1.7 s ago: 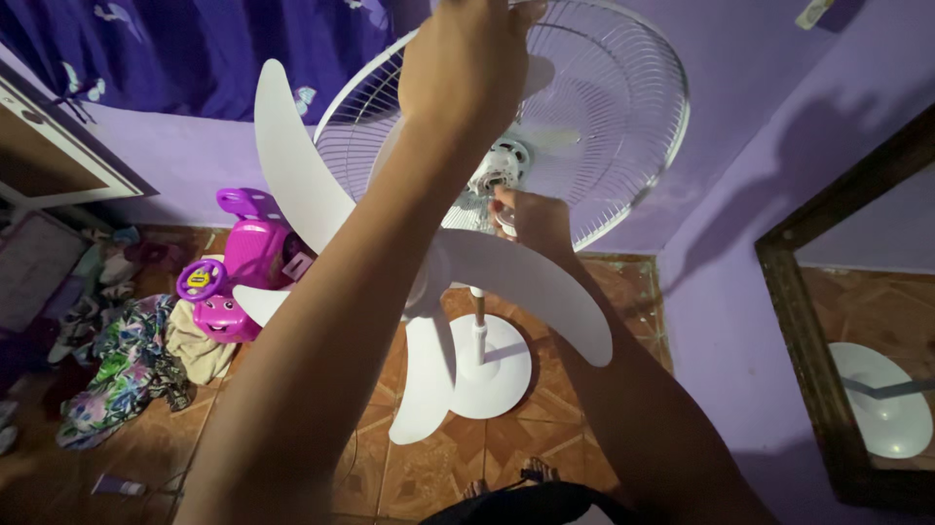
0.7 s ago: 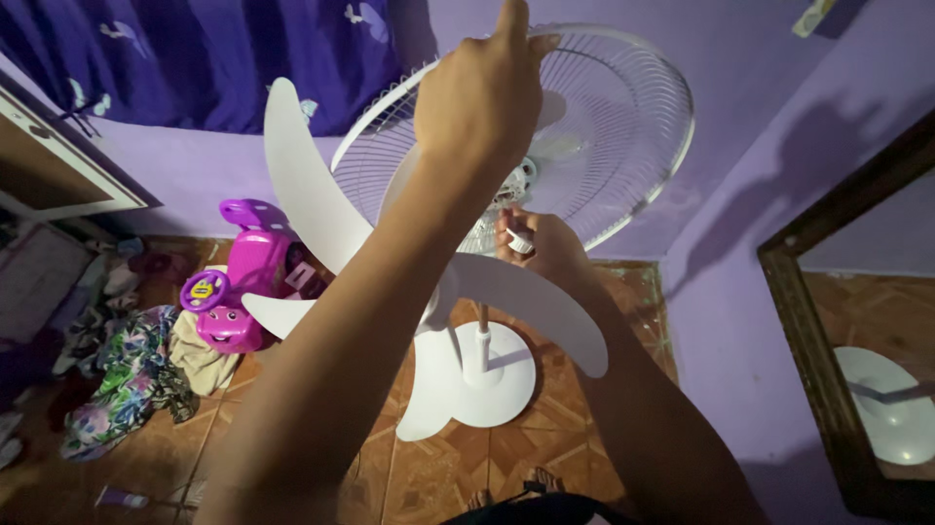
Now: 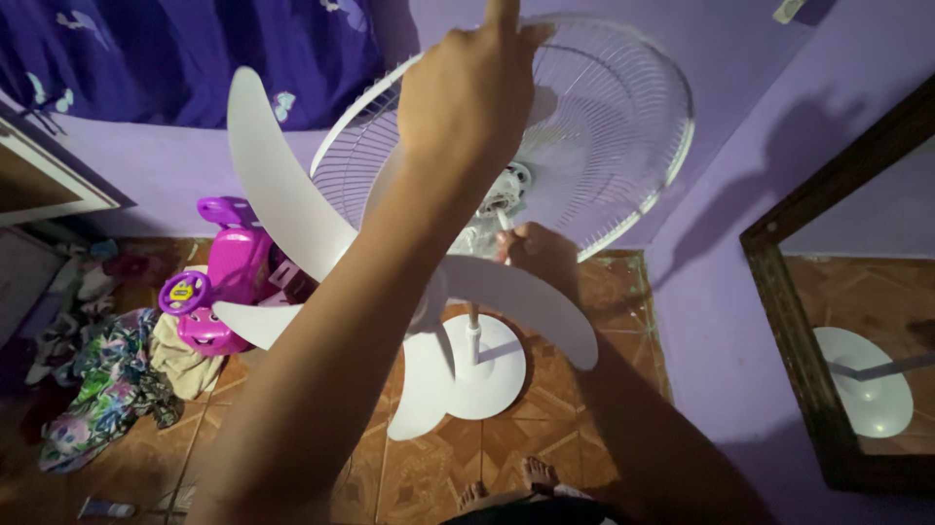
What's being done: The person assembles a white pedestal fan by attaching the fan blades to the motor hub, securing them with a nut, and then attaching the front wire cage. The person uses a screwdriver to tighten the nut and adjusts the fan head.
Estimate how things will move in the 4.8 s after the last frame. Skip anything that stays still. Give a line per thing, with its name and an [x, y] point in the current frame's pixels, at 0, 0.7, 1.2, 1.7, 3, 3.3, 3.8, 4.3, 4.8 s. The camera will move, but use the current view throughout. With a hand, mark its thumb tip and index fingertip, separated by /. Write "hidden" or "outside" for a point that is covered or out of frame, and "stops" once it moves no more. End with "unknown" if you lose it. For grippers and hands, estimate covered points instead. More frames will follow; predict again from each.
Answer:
white five-blade fan propeller: [422, 292] [423, 296] [432, 326] [443, 340] [531, 329] [530, 296] [522, 276] [518, 272] [505, 265]
white plastic blade nut: [510, 251] [507, 252] [548, 267] [554, 321] [650, 283] [646, 260] [628, 247] [621, 243] [593, 248]
left hand: [537, 34]/[508, 2] [534, 30]/[496, 27] [504, 113]/[411, 27] [499, 153]/[401, 82] [478, 338]/[477, 317] [479, 311]/[477, 286] [476, 302]/[472, 266] [474, 299]/[470, 264] [456, 293]/[456, 293]
right hand: [504, 231]/[504, 246] [503, 221]/[487, 245] [548, 284]/[547, 259] [526, 351]/[533, 320] [609, 301]/[611, 279] [607, 286]/[609, 259] [599, 257]/[598, 244] [595, 254]/[592, 240] [613, 233]/[600, 242]

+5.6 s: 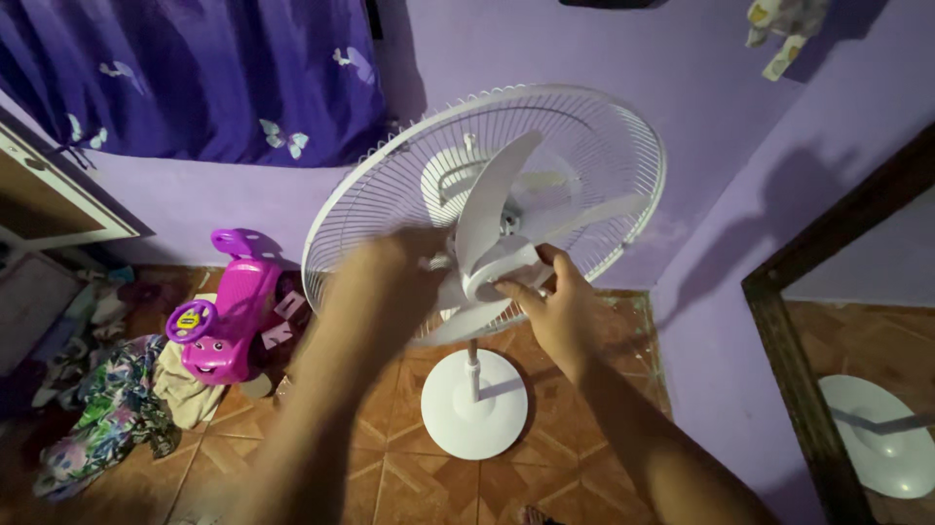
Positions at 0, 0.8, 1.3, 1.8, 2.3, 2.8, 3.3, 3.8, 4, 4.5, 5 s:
white plastic blade nut: [544, 287] [531, 293] [539, 329] [530, 296] [529, 301] [515, 300] [516, 295] stops
white pedestal fan with rear wire cage: [489, 219] [498, 231] [502, 230] [503, 227] stops
left hand: [442, 269]/[446, 244] [432, 124]/[435, 115] [465, 144]/[468, 132] [463, 145]/[465, 133] [460, 145]/[463, 134] [459, 146]/[464, 136] [456, 145]/[460, 135] [454, 146]/[459, 137] [454, 147]/[459, 137] stops
right hand: [499, 284]/[528, 250] [498, 279]/[536, 240] [511, 323]/[527, 311] [524, 308]/[541, 279] [524, 316]/[545, 301] [511, 309]/[527, 304] [507, 303]/[526, 292] [506, 302]/[520, 290] [515, 306]/[530, 290] [494, 321]/[513, 302] [497, 315]/[530, 284]

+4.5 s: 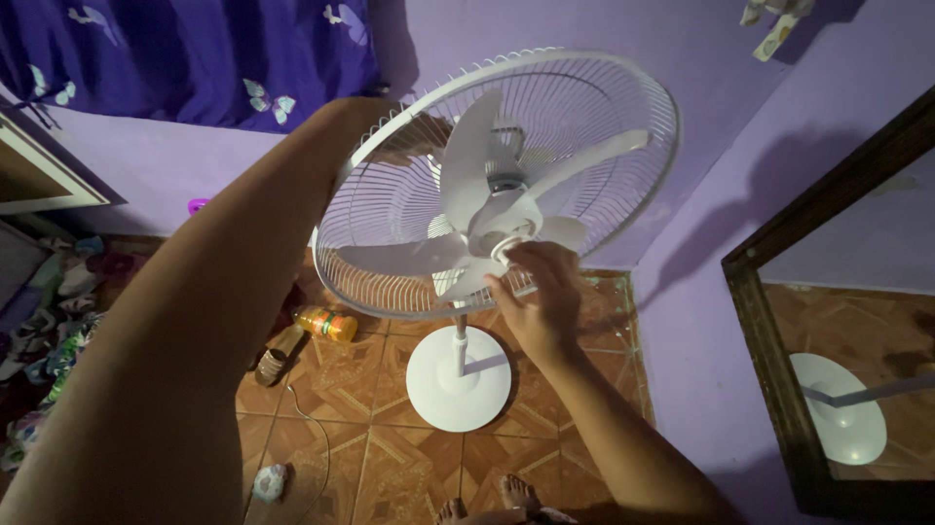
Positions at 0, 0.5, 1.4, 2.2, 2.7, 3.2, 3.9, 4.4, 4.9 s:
left hand: [439, 104]/[444, 96] [438, 106]/[445, 99] [442, 109]/[450, 101] [436, 112]/[444, 104] [429, 110]/[439, 104] [423, 103]/[433, 97] [483, 226]/[438, 192] [483, 217]/[456, 179] [481, 213]/[460, 184]
right hand: [488, 279]/[508, 257] [492, 272]/[525, 240] [506, 275]/[535, 236] [491, 245]/[501, 255] [505, 247]/[506, 264] [496, 242]/[500, 265] [501, 245]/[502, 269] [490, 256]/[516, 256] [489, 252]/[513, 261]

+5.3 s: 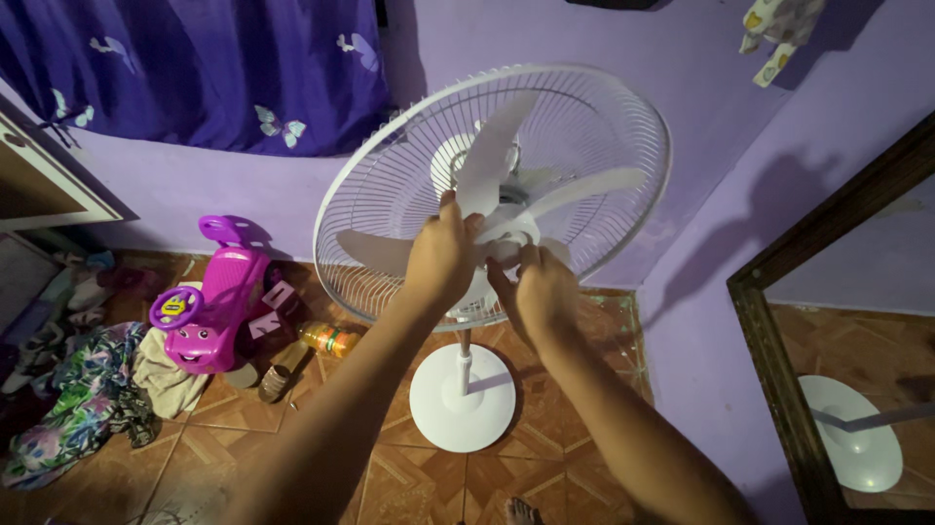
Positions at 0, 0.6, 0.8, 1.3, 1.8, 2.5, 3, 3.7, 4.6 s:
left hand: [478, 219]/[453, 195] [502, 248]/[473, 195] [500, 248]/[489, 226] [497, 230]/[486, 233] [495, 223]/[482, 226] [493, 223]/[482, 227] [498, 221]/[492, 216] [500, 250]/[484, 241] [493, 225]/[493, 220]
right hand: [491, 264]/[513, 260] [514, 251]/[495, 267] [509, 252]/[506, 272] [520, 246]/[512, 272] [505, 248]/[509, 280] [502, 251]/[505, 282] [498, 258]/[512, 283] [510, 253]/[504, 274] [494, 265]/[508, 280]

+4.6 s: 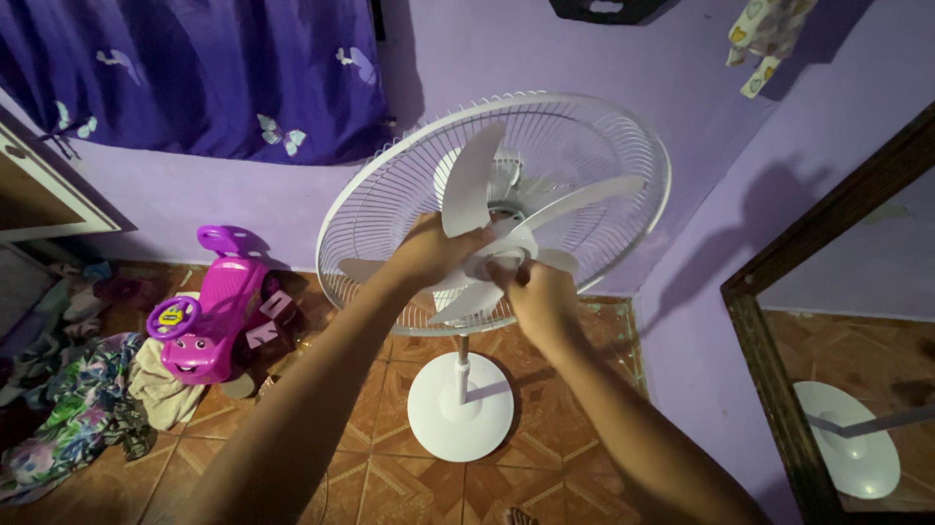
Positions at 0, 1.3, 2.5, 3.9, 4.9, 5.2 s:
left hand: [491, 231]/[491, 227] [492, 230]/[488, 230] [493, 253]/[482, 244] [485, 249]/[479, 240] [486, 248]/[480, 242] [481, 229]/[483, 224]
right hand: [493, 270]/[507, 286] [512, 259]/[493, 284] [508, 253]/[491, 277] [490, 264]/[492, 286] [498, 258]/[493, 281] [487, 264]/[487, 284]

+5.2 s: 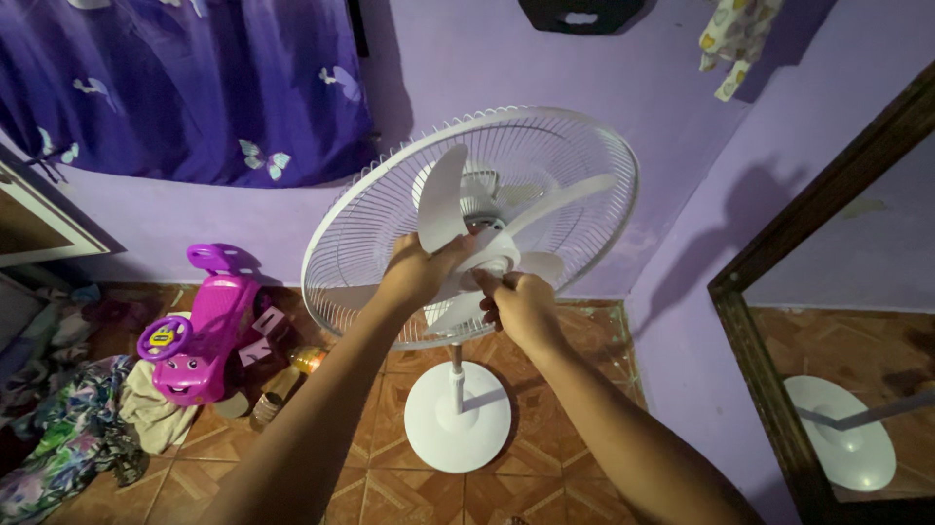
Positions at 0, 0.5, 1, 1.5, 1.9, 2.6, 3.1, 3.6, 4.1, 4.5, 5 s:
white five-blade fan propeller: [486, 257] [488, 253] [488, 255] [490, 255] [487, 257] [491, 257] [492, 260] [464, 273] [480, 272] [487, 268] [467, 283]
white plastic blade nut: [494, 268] [493, 267] [496, 266] [497, 266] [493, 267] [495, 270] [499, 271] [481, 283] stops
white pedestal fan with rear wire cage: [479, 223] [479, 223] [479, 223] [479, 223] [479, 223] [479, 223] [479, 223] [462, 234] [478, 235] [483, 230] [457, 240]
left hand: [469, 241]/[471, 236] [475, 235]/[476, 230] [476, 233]/[478, 229] [477, 231]/[476, 228] [478, 232]/[477, 230] [482, 235]/[479, 233] [490, 235]/[485, 235] [467, 261]/[454, 250] [430, 283]/[423, 265] [447, 331]/[426, 286] [441, 345]/[410, 301]
right hand: [477, 274]/[478, 294] [498, 269]/[481, 292] [493, 267]/[486, 287] [500, 264]/[494, 277] [494, 270]/[487, 291] [502, 268]/[498, 279] [504, 273]/[492, 284] [539, 292]/[553, 267] [541, 297]/[553, 266] [544, 316]/[580, 260] [543, 331]/[570, 280]

